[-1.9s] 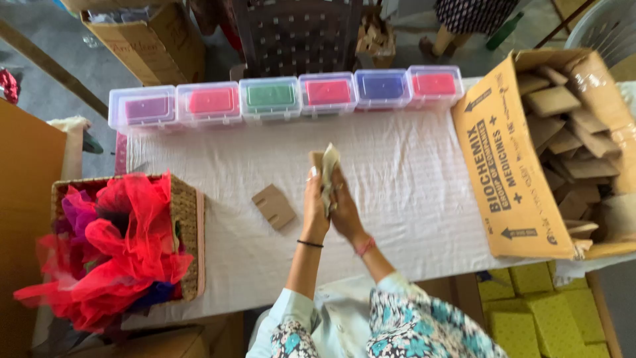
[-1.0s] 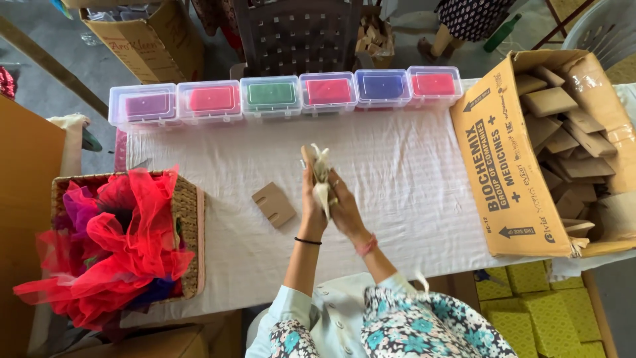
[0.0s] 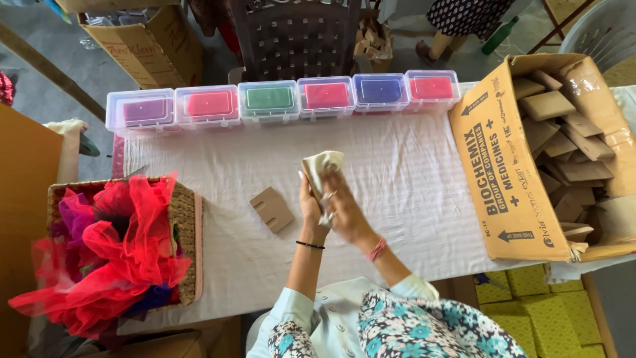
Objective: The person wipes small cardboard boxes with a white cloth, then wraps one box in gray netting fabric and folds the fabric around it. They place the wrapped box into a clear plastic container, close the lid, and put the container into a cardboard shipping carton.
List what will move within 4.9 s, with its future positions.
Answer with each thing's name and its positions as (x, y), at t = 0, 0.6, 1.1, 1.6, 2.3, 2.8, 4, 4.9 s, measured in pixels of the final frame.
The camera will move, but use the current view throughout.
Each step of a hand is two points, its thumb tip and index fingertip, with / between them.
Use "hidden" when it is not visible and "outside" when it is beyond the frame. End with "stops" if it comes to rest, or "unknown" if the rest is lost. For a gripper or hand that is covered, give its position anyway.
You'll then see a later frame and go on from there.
plain brown rectangular block: (312, 179) (332, 186) (330, 180) (321, 189) (330, 199) (315, 175) (312, 169) (315, 176)
white cloth: (326, 177) (336, 180) (333, 174) (317, 171) (308, 175) (333, 180) (321, 180) (327, 186)
left hand: (302, 175)/(325, 164) (315, 175)/(324, 175) (321, 175)/(336, 169) (309, 174)/(327, 165) (315, 178)/(329, 180) (303, 174)/(297, 168) (297, 170)/(318, 165) (307, 174)/(306, 155)
right hand: (329, 194)/(326, 166) (348, 172)/(344, 159) (336, 174)/(337, 151) (325, 182)/(320, 157) (327, 164)/(320, 157) (338, 190)/(335, 179) (316, 205)/(309, 189) (331, 187)/(326, 185)

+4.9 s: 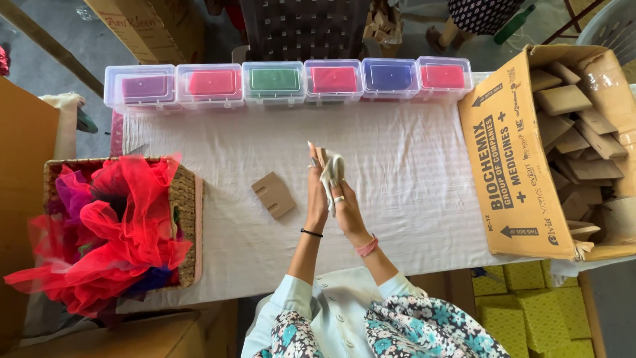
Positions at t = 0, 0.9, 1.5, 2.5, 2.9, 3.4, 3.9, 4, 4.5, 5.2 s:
plain brown rectangular block: (321, 167) (313, 183) (270, 194) (332, 181) (332, 176) (344, 190) (351, 176) (350, 176) (337, 164) (330, 163)
notched brown block: (274, 195) (274, 195) (269, 201) hidden hidden hidden hidden hidden (346, 177) (338, 174)
white cloth: (333, 177) (328, 203) (335, 218) (337, 164) (335, 166) (352, 165) (365, 158) (365, 158) (355, 156) (344, 191)
left hand: (313, 164)/(313, 145) (296, 172)/(310, 172) (264, 190)/(241, 191) (328, 174)/(332, 150) (327, 169)/(332, 150) (332, 174)/(335, 168) (362, 192)/(347, 159) (357, 184)/(350, 159) (340, 170)/(346, 159) (336, 169)/(339, 160)
right hand: (337, 179)/(331, 176) (337, 194)/(337, 184) (348, 212)/(346, 207) (345, 177)/(340, 147) (342, 179)/(335, 152) (353, 156)/(352, 157) (373, 153)/(364, 152) (369, 161)/(361, 155) (351, 171)/(347, 155) (341, 185)/(340, 175)

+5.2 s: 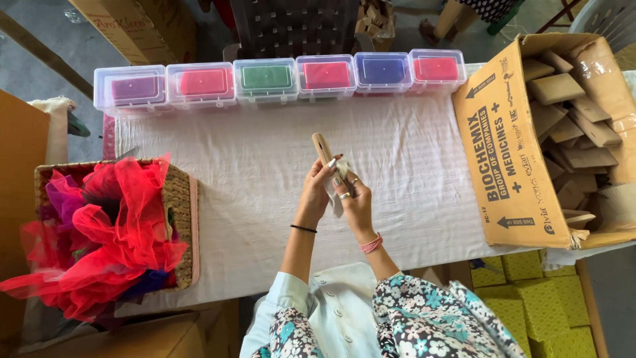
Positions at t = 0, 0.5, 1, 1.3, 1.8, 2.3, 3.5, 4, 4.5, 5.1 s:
plain brown rectangular block: (326, 159) (304, 162) (317, 168) (321, 172) (315, 171) (316, 187) (311, 188) stops
notched brown block: (333, 170) (311, 173) (322, 179) (327, 182) (322, 184) hidden hidden hidden hidden hidden
white cloth: (338, 187) (340, 187) (344, 196) (335, 224) (335, 224) (335, 224) (394, 217) (399, 214) (408, 210) (408, 210)
gray netting fabric: hidden hidden hidden hidden hidden hidden (30, 189) (37, 187) (335, 209) (348, 216)
left hand: (332, 165)/(335, 155) (297, 161)/(315, 158) (319, 169)/(326, 166) (327, 174)/(329, 170) (324, 176)/(324, 168) (296, 168)/(282, 164) outside (1, 200)/outside (321, 197)/(319, 192) (296, 225)/(298, 214)
right hand: (336, 181)/(335, 170) (345, 195)/(339, 184) (351, 194)/(355, 189) (341, 190)/(337, 179) (331, 191)/(329, 181) (317, 209)/(329, 188) (414, 215)/(425, 207) (404, 210)/(422, 198) (341, 211)/(337, 195) (376, 186)/(371, 192)

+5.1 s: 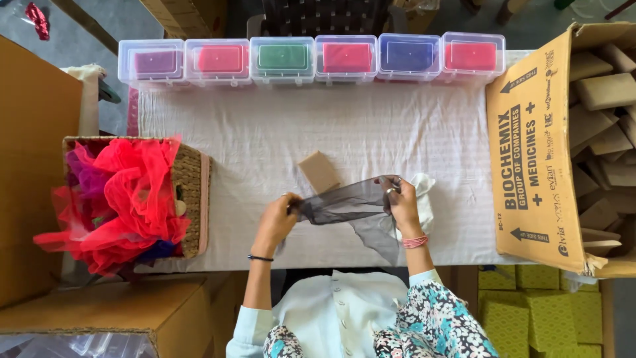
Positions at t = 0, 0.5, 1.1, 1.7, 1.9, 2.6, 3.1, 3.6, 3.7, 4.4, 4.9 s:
plain brown rectangular block: (319, 172) (319, 172) (319, 172) (319, 172) (319, 172) (318, 173) (390, 168) (320, 190) (325, 183) (365, 183) (373, 181)
gray netting fabric: (350, 207) (320, 189) (315, 181) (320, 182) (313, 177) (286, 178) (311, 186) (311, 188) (311, 190) (326, 170) (328, 164)
left hand: (296, 209)/(300, 199) (251, 168)/(254, 166) (276, 198)/(279, 199) (321, 221)/(298, 193) (343, 222)/(335, 188) (267, 200)/(271, 184) (339, 239)/(333, 202) (311, 238)/(303, 203) (307, 227)/(296, 198) (298, 132)/(295, 123) (312, 204)/(302, 202)
right hand: (382, 179)/(377, 184) (376, 166)/(370, 169) (369, 199)/(368, 199) (365, 197)/(364, 196) (348, 201)/(345, 194) (314, 195)/(327, 167) (379, 181)/(400, 164) (325, 208)/(325, 184) (326, 202)/(331, 177) (357, 197)/(376, 177) (363, 194)/(385, 177)

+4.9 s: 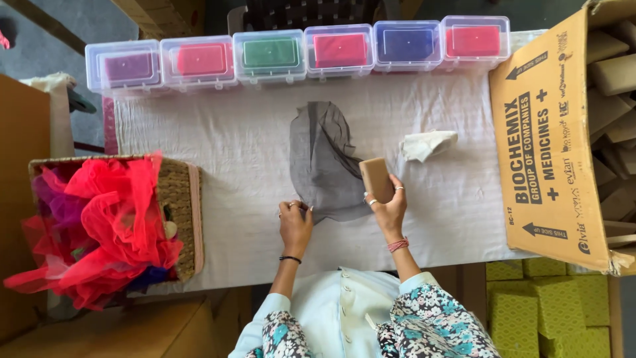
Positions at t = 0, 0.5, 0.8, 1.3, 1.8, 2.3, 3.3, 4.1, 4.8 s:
plain brown rectangular block: (377, 180) (326, 204) (323, 210) (325, 210) (327, 208) (326, 210) (333, 195) (342, 180) (342, 180)
gray netting fabric: (327, 164) (324, 169) (326, 176) (337, 167) (334, 171) (330, 179) (328, 177) (343, 163) (338, 161)
left hand: (312, 208)/(302, 206) (304, 224)/(292, 212) (292, 227)/(281, 215) (309, 221)/(294, 206) (319, 228)/(314, 196) (319, 232)/(312, 199) (322, 232)/(296, 194) (325, 152)/(321, 128) (316, 147)/(302, 120)
right hand: (367, 194)/(389, 174) (338, 218)/(337, 182) (338, 225)/(321, 197) (366, 151)/(376, 136) (356, 212)/(356, 194) (363, 213)/(361, 198) (346, 213)/(341, 180) (358, 138)/(376, 111) (364, 140)/(371, 113)

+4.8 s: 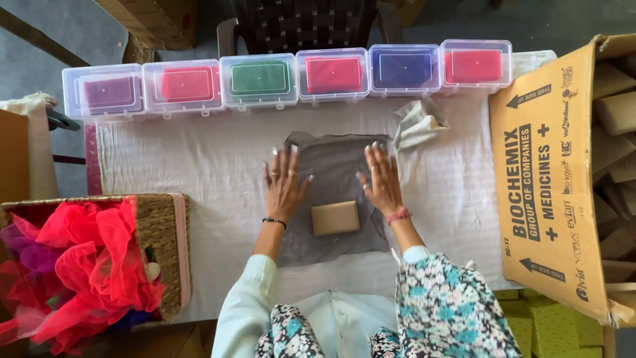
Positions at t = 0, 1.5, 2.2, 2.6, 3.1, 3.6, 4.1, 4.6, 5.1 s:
plain brown rectangular block: (335, 218) (335, 218) (335, 218) (335, 218) (335, 218) (335, 218) (340, 231) stops
gray netting fabric: (333, 197) (331, 204) (332, 199) (332, 189) (332, 184) (333, 180) (332, 201) (329, 202) (332, 195)
left hand: (310, 180)/(297, 154) (318, 267)/(304, 240) (323, 252)/(323, 249) (309, 233)/(306, 228) (293, 206)/(287, 208) (325, 214)/(312, 195) (341, 247)/(349, 214) stops
right hand: (360, 176)/(368, 151) (400, 252)/(405, 242) (369, 254)/(361, 244) (380, 214)/(377, 212) (374, 194)/(378, 200) (375, 193)/(380, 200) (377, 216)/(380, 222) (369, 207)/(390, 191) (379, 173)/(383, 178)

